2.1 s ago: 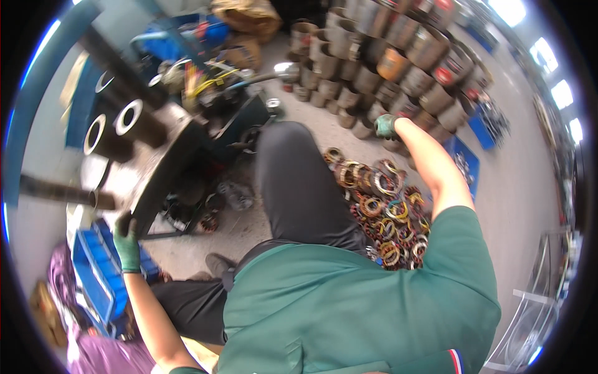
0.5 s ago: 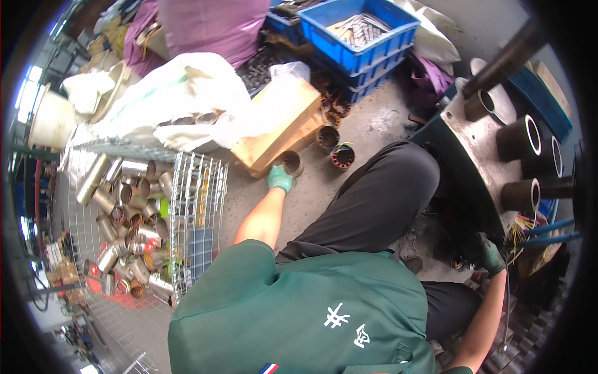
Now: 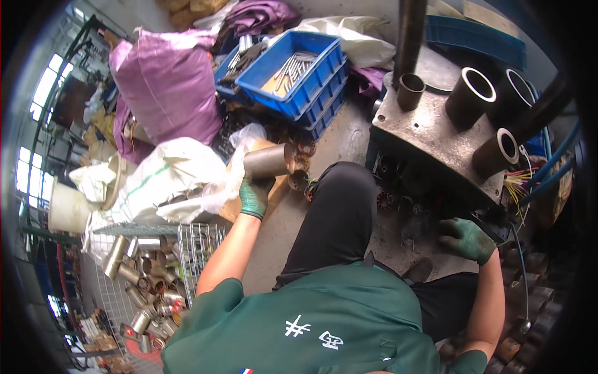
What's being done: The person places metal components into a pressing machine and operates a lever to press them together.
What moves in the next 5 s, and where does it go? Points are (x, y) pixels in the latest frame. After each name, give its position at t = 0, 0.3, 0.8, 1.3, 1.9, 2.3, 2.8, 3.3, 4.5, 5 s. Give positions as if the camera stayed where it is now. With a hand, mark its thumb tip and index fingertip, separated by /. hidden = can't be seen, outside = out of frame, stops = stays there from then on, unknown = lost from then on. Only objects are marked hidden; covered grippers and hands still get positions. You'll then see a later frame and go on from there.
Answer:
steel motor housing shell: (269, 161) (333, 87) (464, 40) (483, 65) (483, 67) stops
blue press lever with ball knob: (522, 273) (522, 273) (522, 273) (522, 273) (522, 273) (522, 273) (524, 265) (543, 253) (541, 250) (529, 270)
left hand: (246, 168)/(258, 163) (299, 90)/(319, 87) (453, 44)/(444, 35) (477, 56)/(469, 52) (483, 67)/(472, 55) (477, 72)/(473, 53) (417, 106)/(418, 97) (415, 100)/(405, 94) (433, 103)/(421, 100) (429, 100)/(425, 99)
right hand: (443, 238)/(443, 223) (435, 232)/(432, 219) (424, 224)/(420, 210) (427, 225)/(430, 216) (430, 226)/(432, 212) (439, 232)/(439, 218) (516, 298)/(524, 289) unknown

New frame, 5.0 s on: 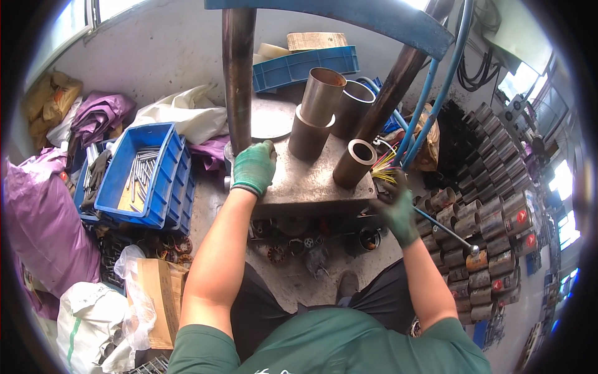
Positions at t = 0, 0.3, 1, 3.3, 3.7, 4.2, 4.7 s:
narrow thick-walled steel sleeve: (354, 164) (355, 162) (372, 79) (328, 68) stops
blue press lever with ball knob: (444, 227) (444, 227) (444, 227) (441, 220) (433, 227) (425, 236) (426, 236)
left hand: (274, 153)/(270, 153) (279, 152)/(271, 153) (282, 154)/(272, 152) (344, 53)/(321, 32) (340, 52)/(304, 39) (343, 53)/(304, 37) (342, 58)/(305, 45)
right hand: (371, 203)/(395, 171) (343, 170)/(364, 151) (366, 82)/(388, 63) (441, 250)/(445, 241) (436, 270)/(437, 265) (423, 282)/(428, 285) (424, 280)/(429, 283)

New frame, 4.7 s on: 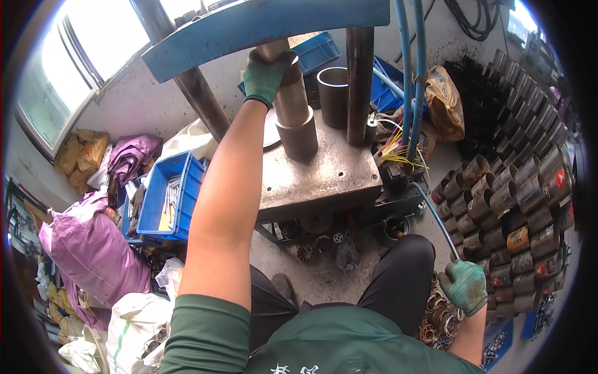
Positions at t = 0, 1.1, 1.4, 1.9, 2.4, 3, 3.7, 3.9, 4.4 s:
steel motor housing shell: (291, 99) (291, 99) (291, 99) (291, 99) (291, 99) (291, 99) (297, 95) (299, 92) (318, 153)
small thin-walled steel tube: (272, 51) (276, 67) (282, 70) (292, 64) (320, 149) (255, 163) (249, 173) stops
blue press lever with ball knob: (438, 221) (437, 220) (442, 214) (442, 155) (441, 155) (442, 199) (452, 206) stops
left hand: (295, 54)/(263, 54) (297, 71)/(266, 67) (302, 73)/(269, 61) (310, 74)/(277, 60) (332, 169)/(302, 129) (265, 162)/(246, 148) (300, 161)/(290, 148) (303, 160)/(292, 147) (322, 180)/(294, 151)
right hand: (441, 274)/(448, 277) (443, 275)/(451, 277) (450, 264)/(456, 259) (451, 86)/(454, 77) (459, 91)/(460, 77) (461, 215)/(466, 184) (286, 87)/(311, 51) (291, 82)/(311, 50) (339, 140)/(315, 144)

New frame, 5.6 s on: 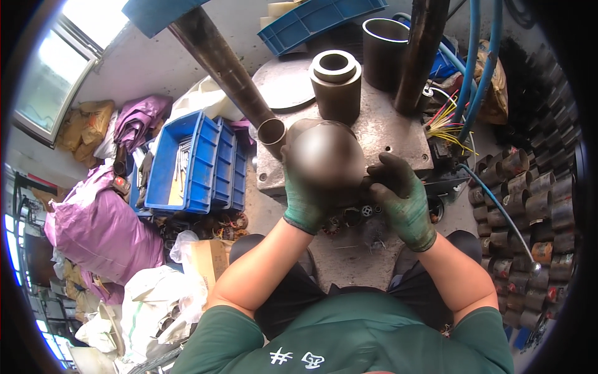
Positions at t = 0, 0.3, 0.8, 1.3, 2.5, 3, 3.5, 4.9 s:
steel motor housing shell: (322, 155) (320, 152) (334, 155) (352, 165) (355, 146) (467, 213) hidden hidden
left hand: (368, 188)/(339, 141) (364, 183)/(338, 140) (289, 155)/(345, 147) (368, 193)/(340, 135) (336, 178)/(334, 155) (354, 189)/(360, 175) (359, 189)/(364, 175) (300, 132)/(299, 124)
right hand: (375, 188)/(380, 154) (380, 184)/(377, 167) (389, 190)/(384, 170) (412, 177)/(395, 166) (379, 171)/(380, 161) (481, 220)/(479, 203) unknown

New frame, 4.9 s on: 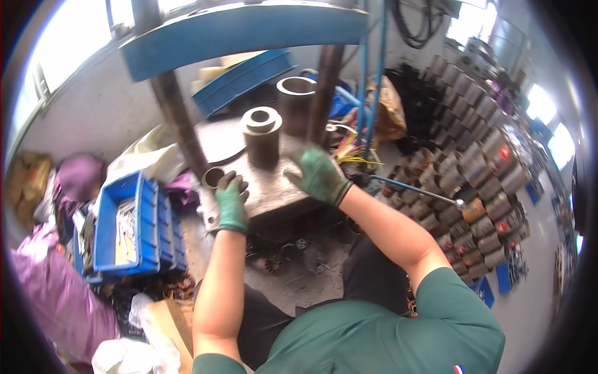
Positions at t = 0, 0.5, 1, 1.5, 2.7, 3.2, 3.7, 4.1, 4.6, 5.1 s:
narrow thick-walled steel sleeve: (261, 118) (262, 123) (276, 157) (284, 172) (250, 198) (299, 185) (321, 160) (311, 162) stops
wide dark steel support sleeve: (263, 144) (262, 149) (307, 161) (313, 169) (277, 135) stops
copper-wound motor stator: hidden hidden (267, 160) (278, 175) (213, 204) (238, 192) (261, 203) (271, 209) (299, 220) (299, 225)
left hand: (238, 177)/(236, 171) (247, 169)/(243, 166) (258, 167)/(245, 159) (289, 184)/(270, 162) (227, 204)/(213, 192) (246, 194)/(234, 181) (229, 185)/(251, 178) (244, 195)/(255, 179) (293, 223)/(292, 194) (272, 205)/(264, 178)
right hand: (288, 176)/(286, 156) (254, 138)/(257, 114) (320, 152)/(325, 135) (325, 160)/(325, 137) (295, 170)/(295, 157) (318, 171)/(309, 175) (332, 163)/(334, 154) (324, 175)/(321, 158) (309, 201)/(294, 229) (316, 231)/(302, 227)

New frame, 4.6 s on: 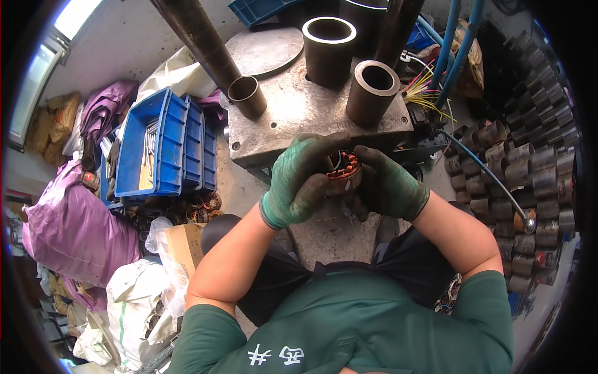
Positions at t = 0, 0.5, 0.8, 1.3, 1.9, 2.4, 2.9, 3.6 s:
copper-wound motor stator: (340, 171) (338, 177) (347, 177) (373, 170) (384, 147) (395, 168) (488, 248) (429, 350)
left hand: (328, 178)/(336, 134) (304, 146)/(297, 105) (284, 133)/(275, 94) (359, 184)/(381, 172) (368, 179)/(366, 168) (341, 152)/(341, 137) (355, 173)/(363, 167) (319, 193)/(320, 186)
right hand: (358, 147)/(332, 177) (359, 188)/(344, 175) (363, 191)/(354, 171) (375, 190)/(371, 171) (379, 172)/(385, 147) (405, 184)/(401, 171) (489, 250)/(498, 247) (433, 353)/(430, 354)

